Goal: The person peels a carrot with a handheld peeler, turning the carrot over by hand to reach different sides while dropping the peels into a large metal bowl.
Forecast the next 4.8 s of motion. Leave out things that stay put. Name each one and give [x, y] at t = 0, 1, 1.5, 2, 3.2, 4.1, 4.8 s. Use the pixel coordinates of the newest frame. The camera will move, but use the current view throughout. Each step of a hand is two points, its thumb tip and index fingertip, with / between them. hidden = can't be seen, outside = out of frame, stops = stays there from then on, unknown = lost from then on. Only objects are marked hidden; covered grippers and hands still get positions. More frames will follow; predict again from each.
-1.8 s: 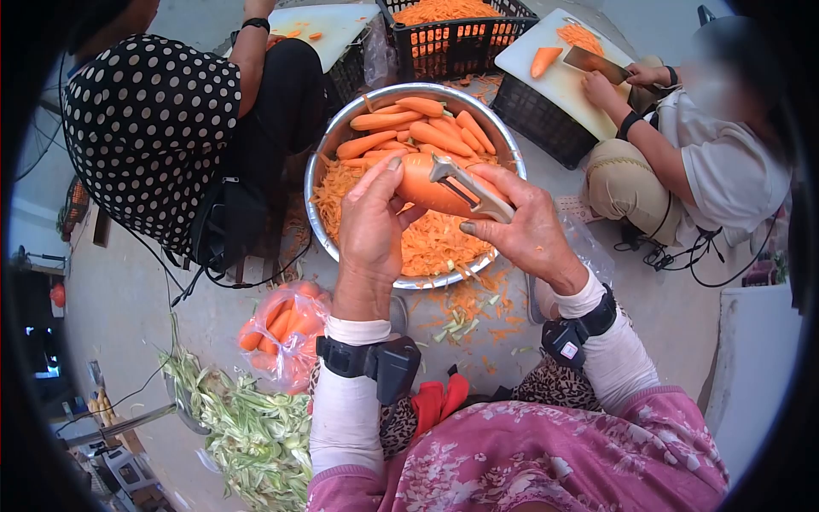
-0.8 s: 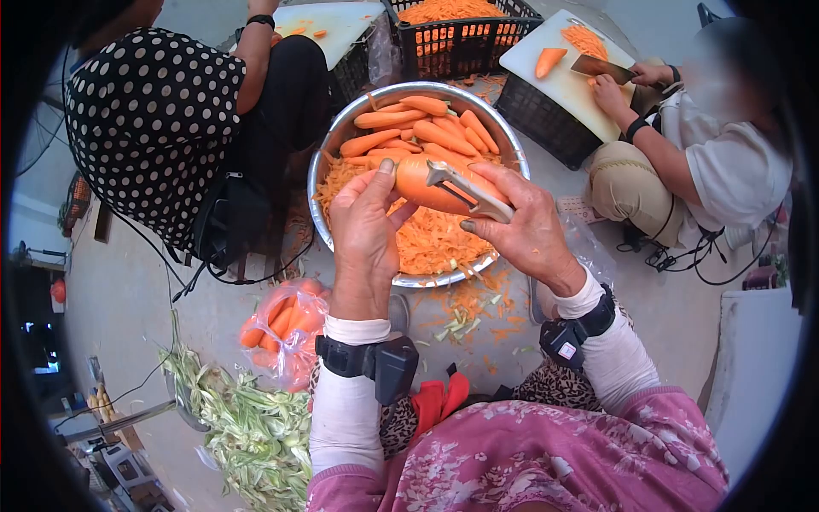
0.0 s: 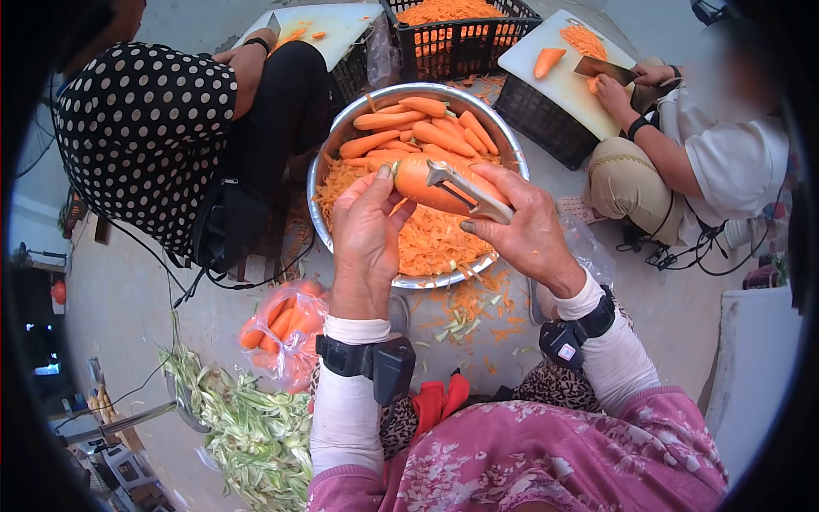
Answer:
large forked carrot: [442, 188] [440, 188] [446, 178] [447, 171] [448, 171] [440, 176] [425, 187]
handheld metal peeler: [475, 195] [472, 197] [477, 183] [482, 175] [483, 175] [476, 186] [464, 201]
left hand: [384, 165]/[397, 165] [383, 171]/[399, 166] [390, 169]/[407, 173] [449, 197]/[454, 212] [448, 197]/[448, 205] [432, 163]/[451, 178] [403, 165]/[429, 164]
right hand: [467, 225]/[479, 169] [467, 228]/[477, 171] [470, 217]/[480, 166] [473, 213]/[484, 162] [474, 212]/[487, 161] [455, 220]/[474, 171] [451, 236]/[465, 185]

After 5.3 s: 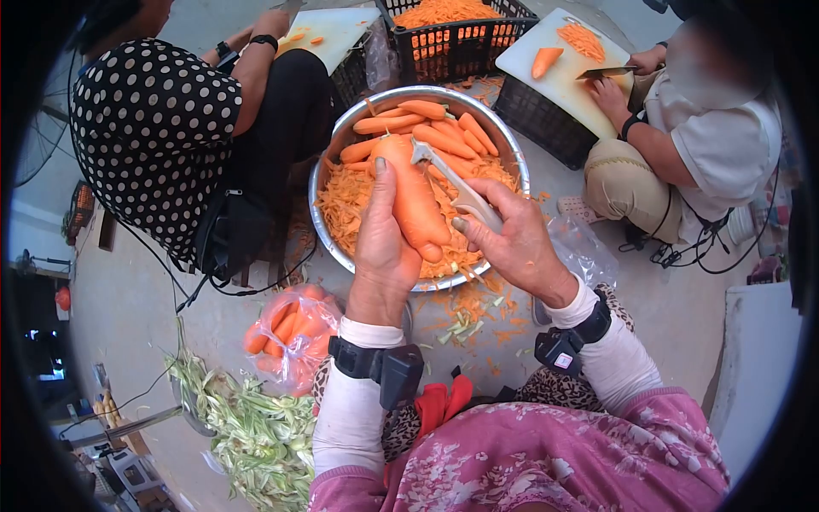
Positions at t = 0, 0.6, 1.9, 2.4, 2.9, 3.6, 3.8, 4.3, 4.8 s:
handheld metal peeler: [461, 188] [459, 190] [450, 201] [450, 202] [453, 196] stops
left hand: [375, 164]/[409, 157] [381, 160]/[416, 158] [370, 163]/[410, 157] [366, 164]/[410, 157] [371, 160]/[409, 158] [408, 165]/[416, 167] [406, 166]/[415, 166] [385, 159]/[414, 162] [377, 159]/[409, 163]
right hand: [462, 226]/[464, 193] [474, 204]/[464, 200] [471, 206]/[456, 209] [468, 208]/[458, 214] [470, 205]/[460, 208] [471, 209]/[465, 206] stops

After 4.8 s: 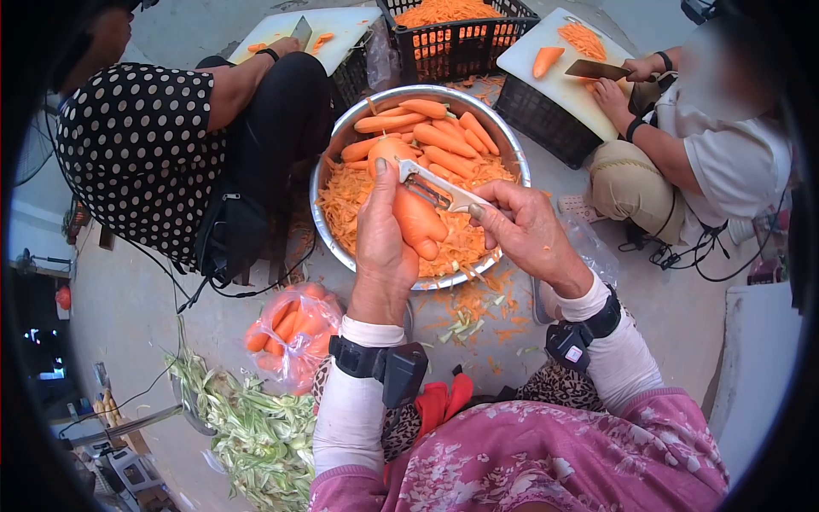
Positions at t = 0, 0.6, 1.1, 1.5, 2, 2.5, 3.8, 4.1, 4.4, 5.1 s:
left hand: [379, 162]/[411, 166] [407, 169]/[413, 169] [420, 177]/[420, 171] [384, 164]/[413, 167] [382, 169]/[410, 173] [372, 168]/[410, 170] [374, 170]/[411, 164] [374, 170]/[411, 165] [371, 172]/[410, 165] [364, 176]/[406, 168]

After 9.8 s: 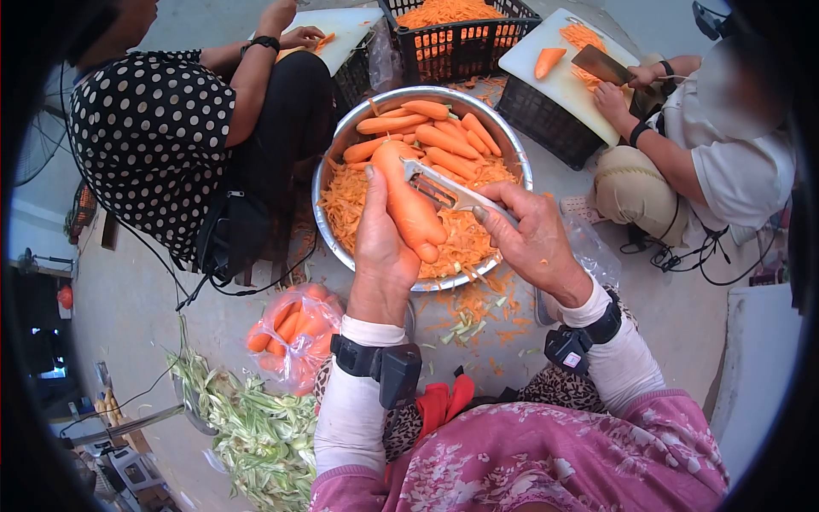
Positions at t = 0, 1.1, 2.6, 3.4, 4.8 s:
large forked carrot: [408, 200] [452, 212] [475, 212] [468, 229] [460, 253]
handheld metal peeler: [463, 197] [499, 157] [503, 161] [489, 172] [469, 192]
left hand: [365, 169]/[407, 167] [412, 177]/[446, 180] [445, 186]/[469, 186] [427, 169]/[451, 181] [425, 187]/[432, 184]
right hand: [481, 216]/[480, 201] [481, 183]/[484, 167] [495, 168]/[479, 164] [483, 180]/[472, 174] [457, 231]/[454, 206]

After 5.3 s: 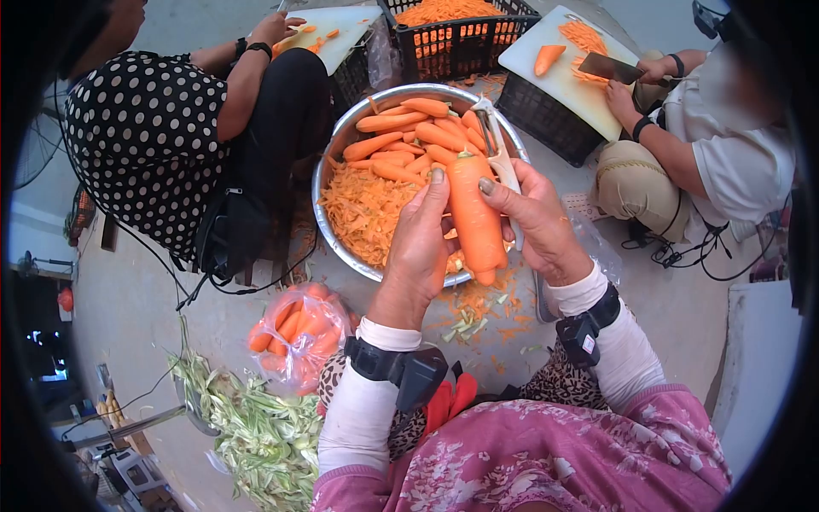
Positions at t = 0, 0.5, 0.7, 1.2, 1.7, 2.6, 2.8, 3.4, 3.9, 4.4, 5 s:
large forked carrot: [476, 215] [482, 203] [484, 200] [498, 205] [499, 204] [494, 209] [495, 211] [427, 188] [427, 195] [420, 195] [425, 211]
handheld metal peeler: [500, 159] [519, 151] [521, 145] [539, 133] [540, 131] [541, 135] [542, 135] [501, 163] [481, 194] [454, 223] [476, 168]
left hand: [433, 169]/[465, 176] [460, 179]/[493, 190] [457, 175]/[485, 190] [467, 174]/[497, 194] [476, 173]/[501, 195] [502, 202]/[494, 199] [499, 202]/[496, 201] [399, 166]/[443, 175] [387, 164]/[437, 172] [380, 174]/[431, 179] [390, 176]/[440, 185]
right hand: [483, 185]/[479, 169] [508, 161]/[496, 155] [514, 153]/[501, 151] [535, 146]/[519, 143] [536, 144]/[522, 141] [532, 153]/[520, 150] [531, 152]/[520, 155] [507, 177]/[507, 184] [492, 209]/[500, 207] [478, 238]/[477, 224] [491, 187]/[500, 180]

